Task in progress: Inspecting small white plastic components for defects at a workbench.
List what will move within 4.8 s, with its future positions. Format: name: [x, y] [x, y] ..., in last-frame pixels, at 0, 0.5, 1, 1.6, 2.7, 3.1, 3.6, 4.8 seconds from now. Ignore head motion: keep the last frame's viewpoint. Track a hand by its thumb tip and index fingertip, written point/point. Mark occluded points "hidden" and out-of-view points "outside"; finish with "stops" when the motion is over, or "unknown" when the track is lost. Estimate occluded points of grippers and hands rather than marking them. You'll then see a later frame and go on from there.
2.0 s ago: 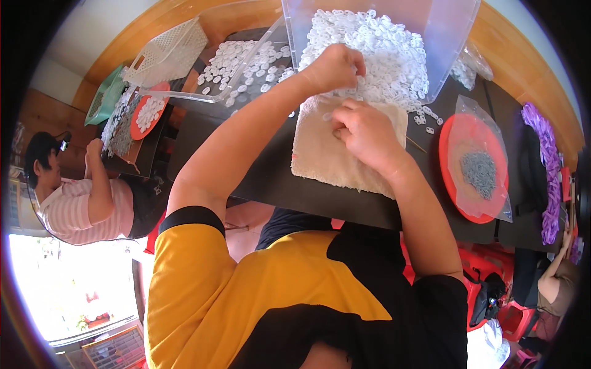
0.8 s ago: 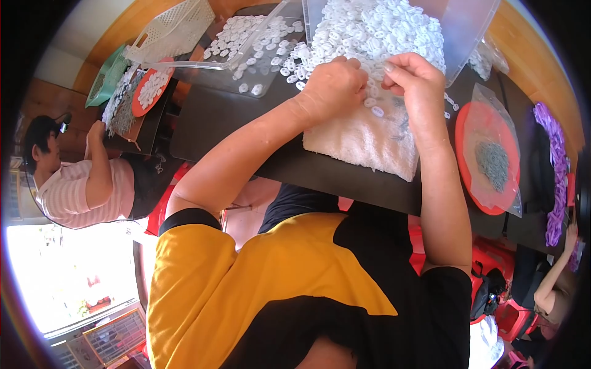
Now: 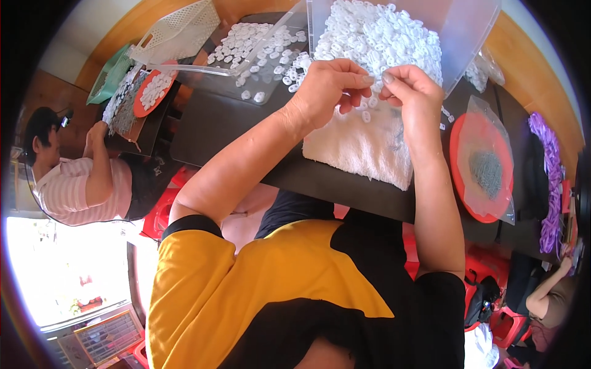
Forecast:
small white plastic shell piece: [377, 85] [382, 83] [377, 90] [370, 82] [366, 82] stops
left hand: [368, 79]/[366, 85] [378, 88]/[378, 88] [374, 93]/[370, 87] [366, 82]/[366, 84] [363, 84]/[362, 83] stops
right hand: [387, 76]/[385, 77] [390, 76]/[388, 74] [385, 83]/[379, 81] [380, 79]/[378, 82] [375, 86]/[377, 87] [375, 84]/[376, 87] [372, 87]/[373, 90] [380, 94]/[372, 87]

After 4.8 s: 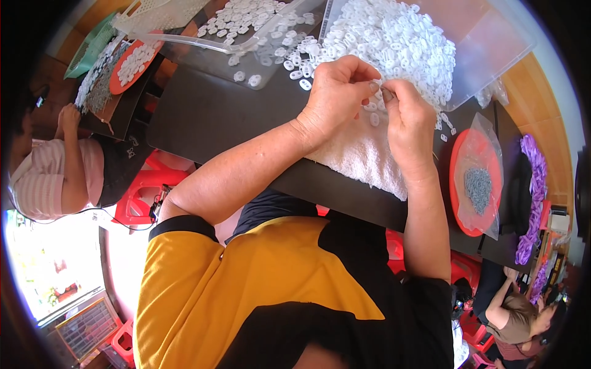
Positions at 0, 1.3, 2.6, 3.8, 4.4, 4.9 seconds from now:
small white plastic shell piece: [378, 83] [378, 82] [362, 68] hidden hidden hidden
small white oval plastic piece: [375, 119] [375, 119] [375, 119] [395, 90] [396, 89] [394, 97]
left hand: [376, 87]/[376, 80] [376, 84]/[375, 84] [363, 70]/[361, 72] [377, 89]/[376, 93] [389, 95]/[389, 85] [393, 111]/[395, 91]
right hand: [393, 98]/[387, 89] [392, 96]/[384, 87] [407, 98]/[402, 91] [403, 91]/[399, 87] [406, 89]/[400, 84] [406, 91]/[401, 80]

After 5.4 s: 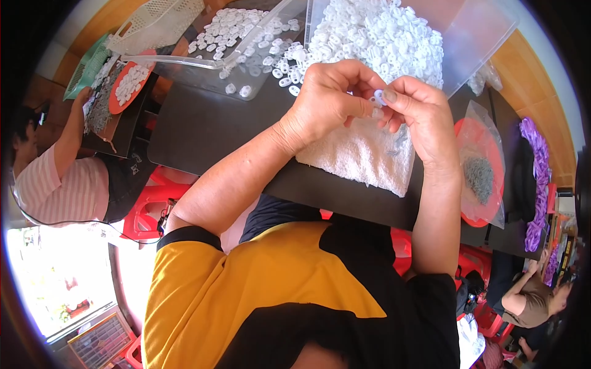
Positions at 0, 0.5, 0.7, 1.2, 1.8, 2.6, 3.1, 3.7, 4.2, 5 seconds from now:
small white oval plastic piece: [380, 97] [378, 98] [377, 95] [377, 99] [377, 92] [378, 97] [378, 100] [376, 92] [378, 85] [391, 85]
left hand: [373, 109]/[380, 91] [385, 115]/[380, 94] [380, 110]/[378, 88] [380, 115]/[380, 92] [374, 104]/[382, 85] [382, 116]/[382, 92] [381, 117]/[377, 94] [379, 107]/[379, 85] [370, 88]/[371, 84] [361, 108]/[361, 104]
right hand: [387, 89]/[383, 101] [385, 90]/[382, 103] [386, 89]/[381, 101] [387, 90]/[382, 103] [384, 88]/[382, 100] [387, 90]/[382, 100] [388, 90]/[381, 104] [388, 89]/[382, 98] [385, 85]/[380, 89] [398, 83]/[393, 85]

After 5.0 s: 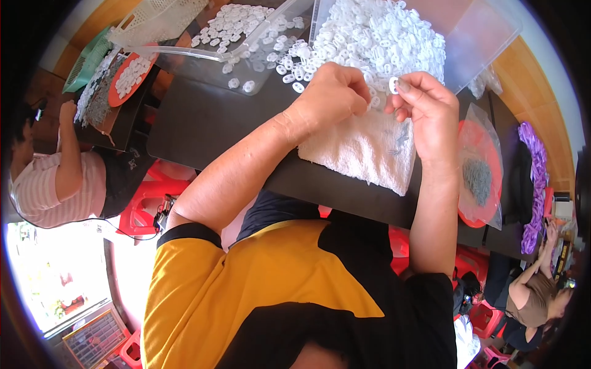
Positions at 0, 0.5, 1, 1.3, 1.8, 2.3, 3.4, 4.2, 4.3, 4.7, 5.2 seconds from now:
small white oval plastic piece: [394, 85] [369, 122] stops
thin wooden toothpick: hidden hidden [428, 143] [423, 135] [410, 93] [390, 88] [383, 100] [379, 103] stops
left hand: [364, 107]/[364, 103] [384, 89]/[379, 83] [378, 93]/[381, 85] [380, 95]/[380, 88] [373, 78]/[375, 79] [368, 75]/[370, 76] [370, 83]/[372, 83] stops
right hand: [401, 83]/[396, 85] [394, 84]/[385, 86] [439, 98]/[439, 96] [433, 133]/[432, 130] [417, 96]/[417, 87] [408, 91]/[402, 83] [396, 101]/[391, 95] [389, 104]/[386, 101] stops

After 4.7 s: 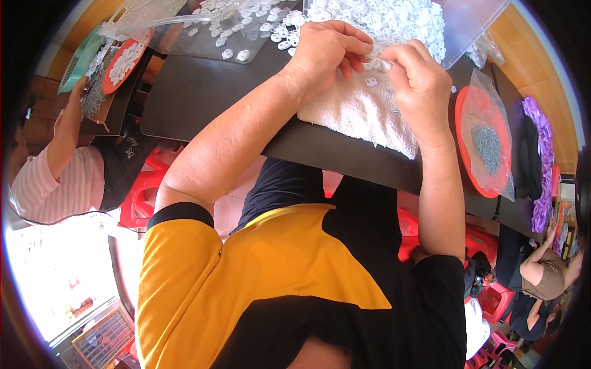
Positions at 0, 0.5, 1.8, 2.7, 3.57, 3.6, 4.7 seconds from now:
small white oval plastic piece: [371, 82] [371, 82] [371, 82] [371, 82] [389, 54] [389, 55] [385, 76]
left hand: [365, 47]/[367, 45] [366, 48]/[368, 45] [364, 47]/[366, 45] [364, 52]/[366, 50] [381, 54]/[386, 72] [380, 55]/[386, 72] [356, 24]/[357, 29]
right hand: [395, 65]/[389, 60] [392, 66]/[389, 61] [383, 71]/[378, 67] [385, 75]/[382, 70] [403, 63]/[399, 56] [402, 63]/[398, 56] [397, 78]/[398, 77]

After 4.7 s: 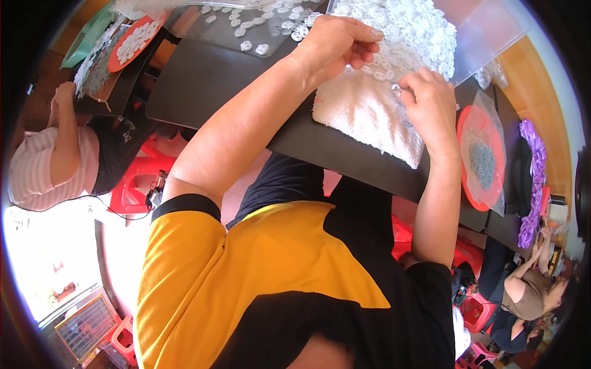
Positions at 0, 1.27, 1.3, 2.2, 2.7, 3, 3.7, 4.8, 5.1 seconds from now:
small white plastic shell piece: hidden hidden hidden [394, 58] [392, 62] [389, 57] [389, 61] [384, 60] [375, 52]
small white oval plastic piece: [396, 88] [378, 91] stops
left hand: [377, 35]/[376, 40] [372, 31]/[372, 35] [372, 31]/[373, 36] [390, 60]/[388, 62] [389, 64]/[386, 63] [386, 60]/[384, 58] [385, 61]/[382, 63] [380, 62]/[377, 63] [374, 53]/[372, 54]
right hand: [407, 91]/[408, 90] [393, 64]/[387, 57] [398, 61]/[391, 53] [405, 65]/[400, 53] [405, 69]/[400, 57] [400, 65]/[396, 49] [401, 72]/[397, 65] [395, 70]/[389, 65] [388, 91]/[387, 89]

